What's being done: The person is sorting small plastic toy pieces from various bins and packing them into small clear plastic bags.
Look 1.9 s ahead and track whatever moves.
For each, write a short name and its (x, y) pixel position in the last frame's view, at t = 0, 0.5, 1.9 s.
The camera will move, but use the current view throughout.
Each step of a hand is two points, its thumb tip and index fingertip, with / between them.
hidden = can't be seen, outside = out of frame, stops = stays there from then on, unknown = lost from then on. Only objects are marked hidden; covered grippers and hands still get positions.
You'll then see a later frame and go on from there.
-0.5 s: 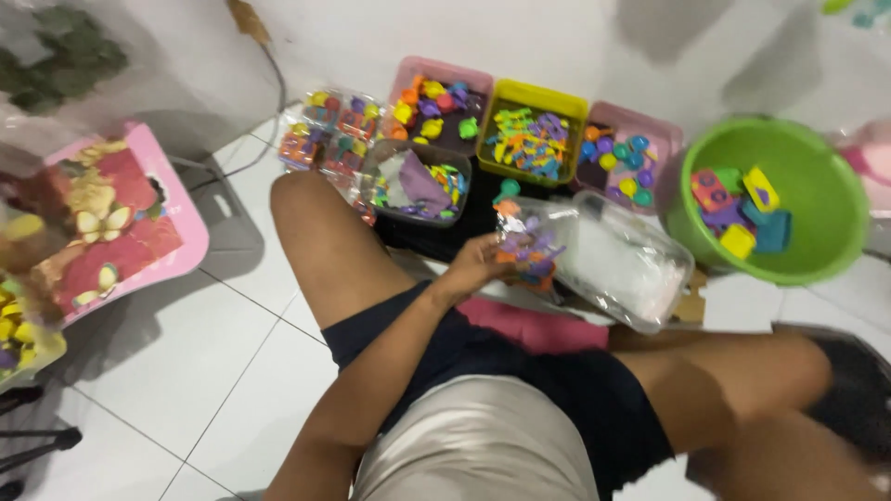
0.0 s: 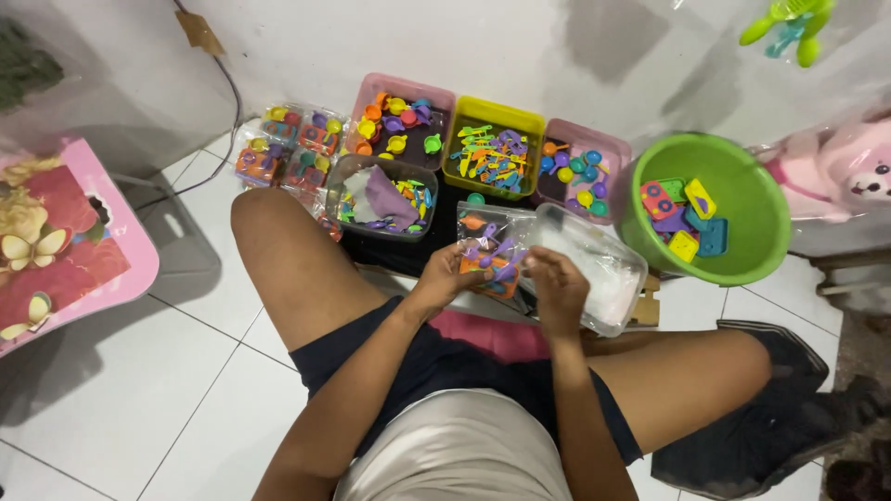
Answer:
left hand: (494, 277)/(488, 247) (495, 279)/(490, 252) (481, 254)/(489, 256)

